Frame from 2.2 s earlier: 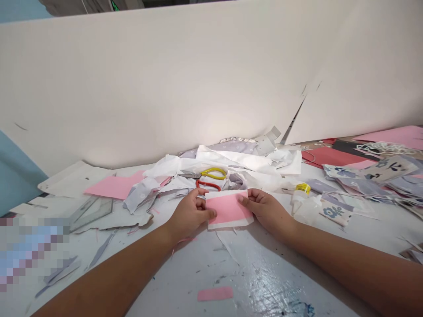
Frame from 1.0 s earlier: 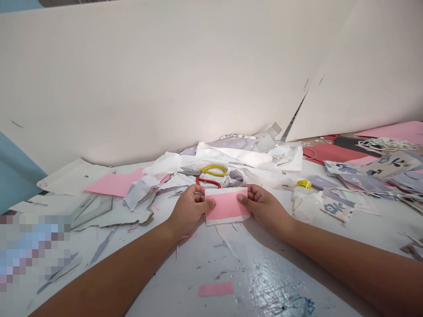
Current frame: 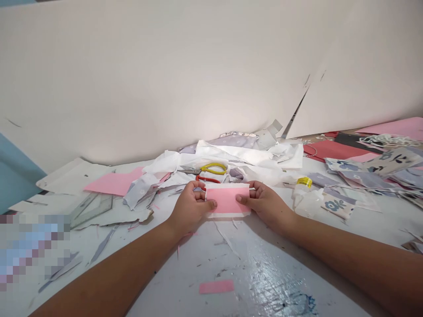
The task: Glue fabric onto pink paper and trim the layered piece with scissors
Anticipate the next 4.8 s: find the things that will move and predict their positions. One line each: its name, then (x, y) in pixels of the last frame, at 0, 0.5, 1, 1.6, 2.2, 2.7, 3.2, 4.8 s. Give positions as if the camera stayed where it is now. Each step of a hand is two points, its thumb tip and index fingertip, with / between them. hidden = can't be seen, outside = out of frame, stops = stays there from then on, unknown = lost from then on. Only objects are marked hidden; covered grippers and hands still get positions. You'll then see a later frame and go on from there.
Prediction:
pink paper piece layered with white fabric: (227, 201) (228, 201) (227, 200) (225, 196) (225, 198) (227, 199) (233, 213) (227, 212)
left hand: (218, 201)/(205, 187) (217, 201)/(205, 186) (215, 200)/(204, 184) (215, 199)/(204, 184) (216, 203)/(207, 186) (216, 199)/(210, 190) (200, 206)/(208, 207) (218, 210)/(219, 204)
right hand: (238, 195)/(241, 190) (237, 195)/(246, 190) (240, 195)/(246, 188) (238, 198)/(241, 189) (238, 198)/(241, 188) (238, 196)/(243, 191) (260, 198)/(248, 201) unknown

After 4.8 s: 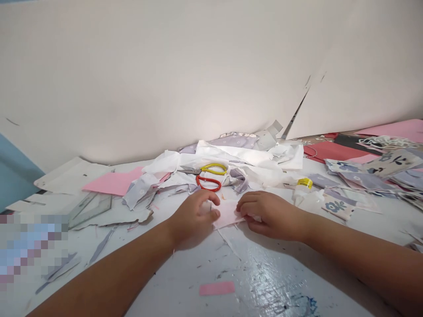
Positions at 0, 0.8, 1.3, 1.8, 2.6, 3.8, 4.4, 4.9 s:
pink paper piece layered with white fabric: (228, 213) (229, 195) (228, 197) (228, 199) (226, 197) (225, 194) (224, 215) (218, 215)
left hand: (218, 211)/(220, 205) (212, 202)/(216, 192) (221, 200)/(207, 183) (218, 200)/(207, 184) (217, 200)/(204, 183) (216, 202)/(208, 185) (213, 206)/(209, 187) (207, 200)/(208, 190)

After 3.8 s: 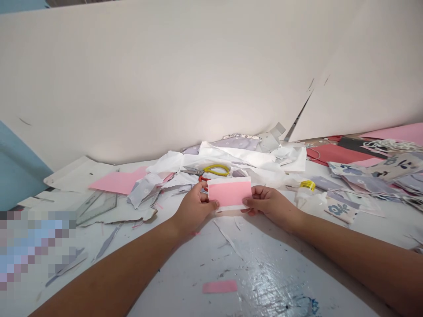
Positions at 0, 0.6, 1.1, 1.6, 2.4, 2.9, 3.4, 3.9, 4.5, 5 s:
pink paper piece layered with white fabric: (229, 194) (228, 214) (222, 214) stops
small glue bottle with yellow label: (307, 203) (307, 203) (308, 206) (277, 186) (211, 182) (209, 178) (208, 182) (208, 183) stops
left hand: (219, 202)/(211, 185) (217, 205)/(213, 188) (211, 200)/(211, 190) (210, 200)/(211, 191) (213, 189)/(217, 179) (213, 186)/(214, 175) (212, 187)/(215, 179) (212, 189)/(216, 179) (210, 188)/(215, 180) (165, 162)/(163, 152)
right hand: (242, 200)/(244, 199) (294, 185)/(281, 178) (332, 208)/(306, 201) (284, 192)/(292, 191) (216, 191)/(209, 182) (207, 188)/(202, 185) (207, 188)/(204, 187) (206, 188)/(204, 187) (206, 188)/(205, 189) (207, 190)/(209, 191)

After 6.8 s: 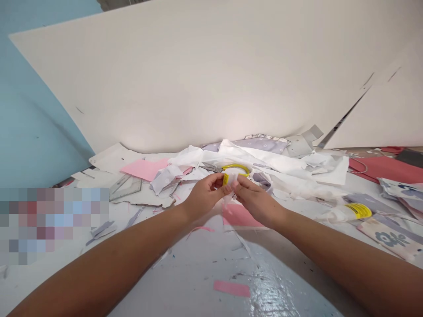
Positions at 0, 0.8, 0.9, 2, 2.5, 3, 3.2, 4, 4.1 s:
left hand: (234, 185)/(233, 187) (234, 186)/(229, 194) (234, 186)/(228, 195) (232, 186)/(222, 195) (232, 185)/(222, 194) (232, 186)/(222, 195) (232, 189)/(221, 198) stops
right hand: (234, 179)/(224, 184) (228, 184)/(222, 181) (228, 184)/(222, 182) (228, 183)/(224, 184) (228, 183)/(226, 186) (228, 183)/(225, 185) (228, 186)/(222, 185) (229, 189)/(223, 187) (229, 190)/(222, 187)

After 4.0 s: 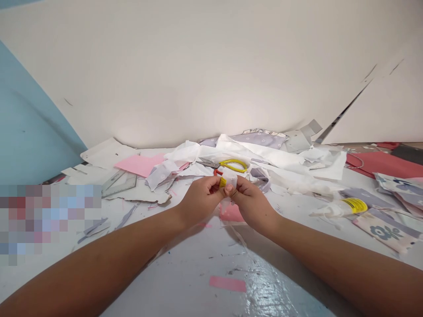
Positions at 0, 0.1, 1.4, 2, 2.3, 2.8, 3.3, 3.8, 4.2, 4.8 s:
small glue bottle with yellow label: (228, 182) (228, 182) (235, 183) (245, 184) (253, 184) (261, 184) (269, 184) (277, 183) (273, 178) (267, 171)
left hand: (231, 187)/(218, 196) (231, 187)/(217, 197) (237, 186)/(226, 197) (246, 189)/(235, 198) (253, 190)/(241, 197) (264, 187)/(248, 197) (274, 188)/(259, 198) (282, 187)/(267, 197) (277, 183)/(266, 192) (269, 175)/(256, 183)
right hand: (226, 185)/(220, 183) (226, 186)/(219, 183) (232, 185)/(227, 186) (243, 186)/(241, 192) (250, 184)/(245, 187) (259, 184)/(254, 189) (268, 183)/(263, 190) (275, 186)/(273, 192) (271, 182)/(271, 188) (265, 172)/(261, 177)

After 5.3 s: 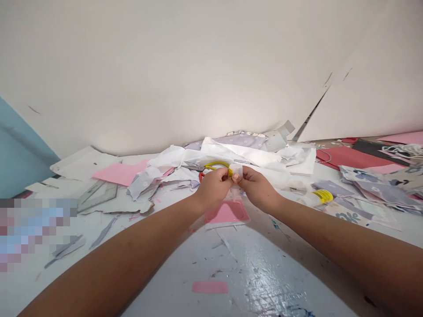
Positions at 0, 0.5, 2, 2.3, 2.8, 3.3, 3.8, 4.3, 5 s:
small glue bottle with yellow label: (235, 173) (222, 174) (207, 181) (211, 182) (209, 184) (237, 142) (234, 162) (262, 191) (260, 190)
left hand: (238, 177)/(228, 184) (224, 179)/(219, 186) (193, 193)/(194, 197) (198, 202)/(196, 203) (201, 202)/(198, 204) (199, 202)/(197, 202) (199, 197)/(196, 200) (197, 188)/(194, 190) (138, 169)/(141, 163)
right hand: (233, 174)/(233, 180) (221, 177)/(223, 182) (205, 187)/(208, 189) (204, 192)/(206, 186) (202, 193)/(202, 192) (230, 138)/(229, 160) (232, 168)/(227, 148) (251, 200)/(255, 187) (252, 197)/(258, 183)

